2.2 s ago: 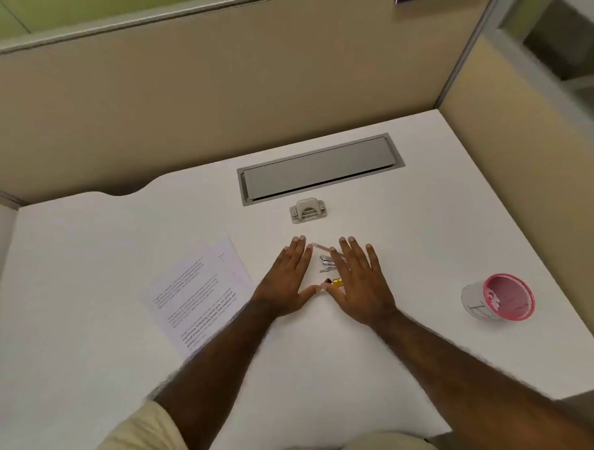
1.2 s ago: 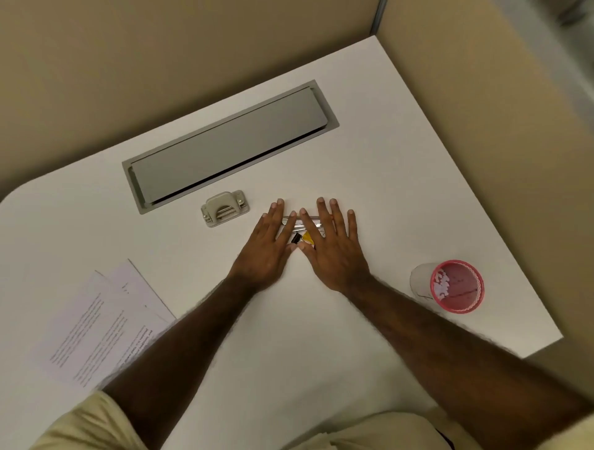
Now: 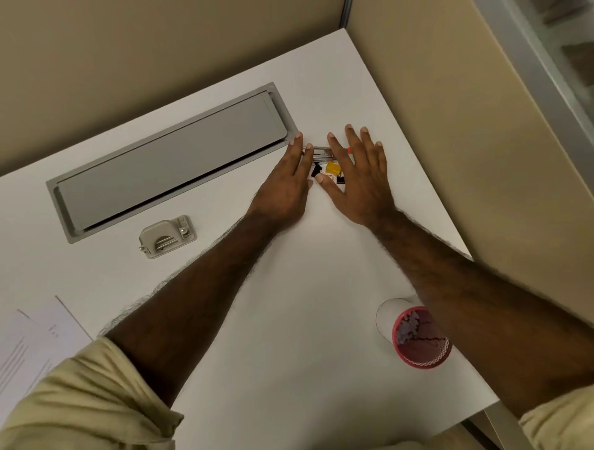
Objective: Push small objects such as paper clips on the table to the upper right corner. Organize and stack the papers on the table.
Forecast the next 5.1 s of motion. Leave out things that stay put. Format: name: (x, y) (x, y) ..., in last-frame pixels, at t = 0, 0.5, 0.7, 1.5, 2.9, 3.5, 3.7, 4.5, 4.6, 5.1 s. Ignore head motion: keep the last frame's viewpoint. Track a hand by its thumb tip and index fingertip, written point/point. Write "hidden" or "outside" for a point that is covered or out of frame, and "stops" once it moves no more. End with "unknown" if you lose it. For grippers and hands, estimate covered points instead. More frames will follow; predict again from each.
stack of printed white papers: (35, 353) (35, 353) (35, 353) (35, 353) (63, 384) (69, 379) (67, 381) (78, 383) (78, 382) (79, 396)
left hand: (310, 177)/(305, 141) (263, 248)/(247, 211) (206, 304)/(177, 266) outside/(24, 433) (83, 449)/(65, 415) (84, 447)/(66, 413) (83, 447)/(64, 414) outside outside outside/(5, 440)
right hand: (319, 172)/(334, 134) (266, 235)/(286, 192) (222, 288)/(241, 241) (90, 434)/(103, 381) (76, 422)/(107, 404) (91, 401)/(110, 371) (101, 404)/(101, 394) (120, 406)/(114, 398) (119, 409)/(112, 401) (118, 422)/(107, 417)

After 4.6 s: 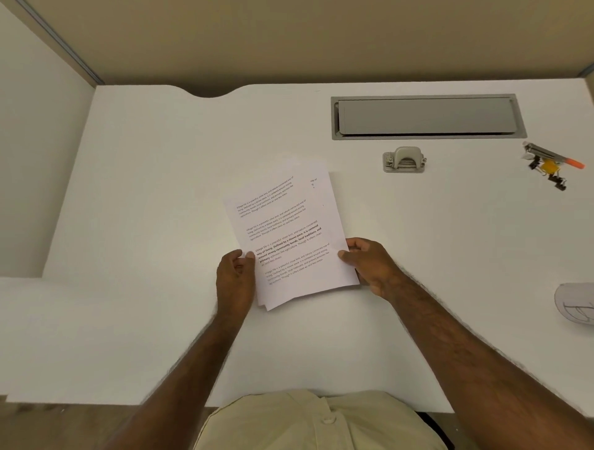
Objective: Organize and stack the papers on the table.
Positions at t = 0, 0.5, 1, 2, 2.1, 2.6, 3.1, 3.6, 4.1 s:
stack of printed white papers: (290, 235) (291, 242) (293, 250) (301, 252) (302, 253) (321, 248) (327, 254) (334, 261) (341, 257)
left hand: (249, 254)/(245, 255) (247, 239)/(262, 236) (266, 248)/(265, 238) (281, 262)/(278, 243) (284, 262)/(279, 242) (277, 276)/(286, 270) (305, 285)/(298, 267) (304, 293)/(298, 273) (311, 294)/(306, 273)
right hand: (340, 255)/(335, 249) (347, 260)/(343, 252) (345, 262)/(343, 248) (345, 251)/(343, 256) (350, 252)/(345, 258) (364, 266)/(358, 261) (358, 290)/(353, 280) (388, 275)/(383, 267) (405, 247)/(415, 219)

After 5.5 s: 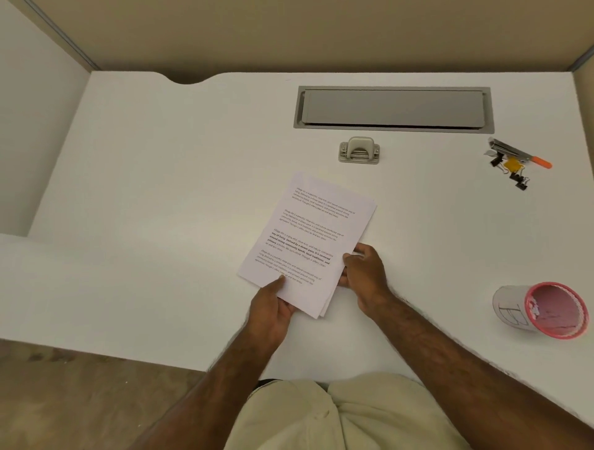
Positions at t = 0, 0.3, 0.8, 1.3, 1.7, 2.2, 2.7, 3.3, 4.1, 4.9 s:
stack of printed white papers: (309, 243) (317, 249) (323, 256) (325, 256) (324, 254) (325, 258) (326, 258) (330, 257) (322, 269) (319, 266)
left hand: (288, 278)/(281, 264) (260, 269)/(269, 265) (281, 260)/(289, 265) (288, 265)/(292, 262) (287, 274)/(286, 269) (284, 263)/(285, 273) (287, 264)/(283, 274) (284, 290)/(290, 284) (282, 293)/(281, 281) (276, 278)/(279, 273)
right hand: (346, 258)/(346, 248) (360, 263)/(353, 252) (365, 252)/(366, 241) (353, 253)/(368, 226) (360, 253)/(368, 240) (358, 267)/(359, 262) (351, 266)/(355, 261) (357, 273)/(355, 269) (388, 229)/(394, 221) (377, 241)/(382, 232)

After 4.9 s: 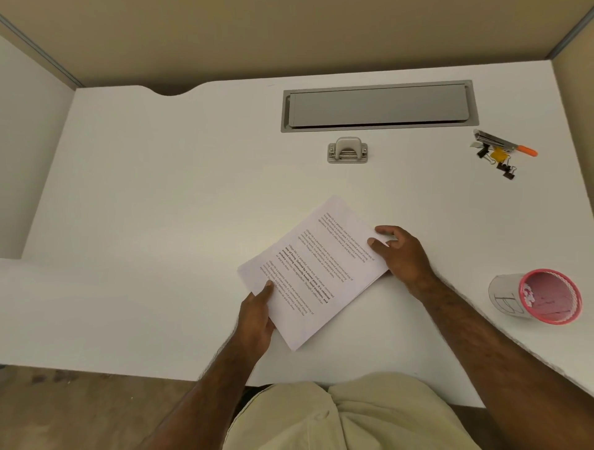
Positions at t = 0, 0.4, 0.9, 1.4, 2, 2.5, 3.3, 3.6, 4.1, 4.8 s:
stack of printed white papers: (315, 268) (324, 258) (333, 267) (332, 269) (332, 269) (337, 265) (331, 267) stops
left hand: (272, 283)/(276, 277) (291, 283)/(293, 274) (267, 259)/(282, 268) (289, 266)/(293, 270) (290, 262)/(297, 271) (290, 300)/(298, 302) (276, 295)/(284, 297) (276, 295)/(285, 296) (278, 292)/(287, 296) (277, 290)/(287, 295)
right hand: (371, 239)/(375, 230) (355, 271)/(351, 266) (366, 274)/(358, 266) (361, 266)/(373, 244) (366, 269)/(369, 251) (376, 269)/(373, 262) (386, 227)/(391, 204) (384, 228)/(386, 209) (383, 229)/(394, 217) (379, 240)/(382, 235)

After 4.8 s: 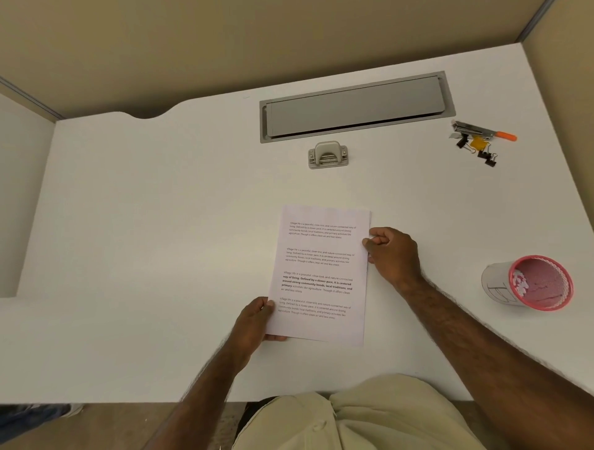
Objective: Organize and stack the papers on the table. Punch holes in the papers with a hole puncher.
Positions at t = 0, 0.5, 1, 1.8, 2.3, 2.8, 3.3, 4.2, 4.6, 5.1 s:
stack of printed white papers: (320, 274) (319, 273) (318, 270) (322, 270) (318, 264) (326, 245) (331, 206) (332, 200) (332, 195) (335, 195)
left hand: (270, 303)/(281, 307) (271, 301)/(280, 303) (269, 301)/(279, 301) (262, 288)/(274, 285) (286, 309)/(287, 296) (272, 270)/(275, 259) (275, 224)/(277, 218) (275, 215)/(278, 211) (275, 171)/(266, 169) (326, 165)/(329, 134)
right hand: (367, 242)/(370, 236) (361, 261)/(365, 256) (361, 261)/(368, 262) (361, 272)/(360, 269) (347, 285)/(347, 280) (352, 277)/(353, 270) (352, 243)/(356, 234) (350, 235)/(355, 228) (349, 228)/(355, 221) (349, 228)/(355, 221)

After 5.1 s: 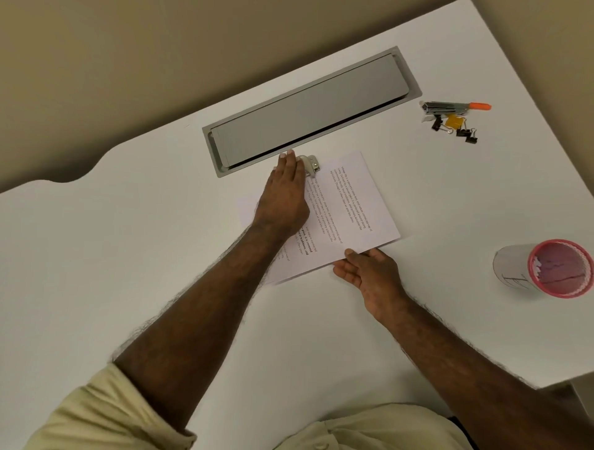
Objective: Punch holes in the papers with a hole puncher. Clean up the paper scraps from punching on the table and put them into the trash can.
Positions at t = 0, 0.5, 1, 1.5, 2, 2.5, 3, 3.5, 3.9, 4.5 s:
stack of printed white papers: (320, 219) (320, 220) (320, 223) (326, 237) (333, 266) (344, 270) (322, 276) (322, 287) (323, 281) (310, 285)
left hand: (302, 191)/(295, 154) (305, 180)/(297, 159) (298, 188)/(295, 155) (285, 196)/(273, 178) (281, 229)/(289, 228) (274, 269)/(283, 268) (261, 298)/(267, 296) (261, 304)/(266, 298) (263, 306)/(267, 306) (262, 309)/(265, 307)
right hand: (346, 253)/(349, 242) (346, 251)/(350, 239) (350, 255)/(350, 248) (360, 267)/(360, 256) (380, 286)/(374, 277) (409, 268)/(401, 268) (395, 270)/(385, 258) (404, 287)/(395, 270) (390, 294)/(386, 272) (373, 283)/(381, 272)

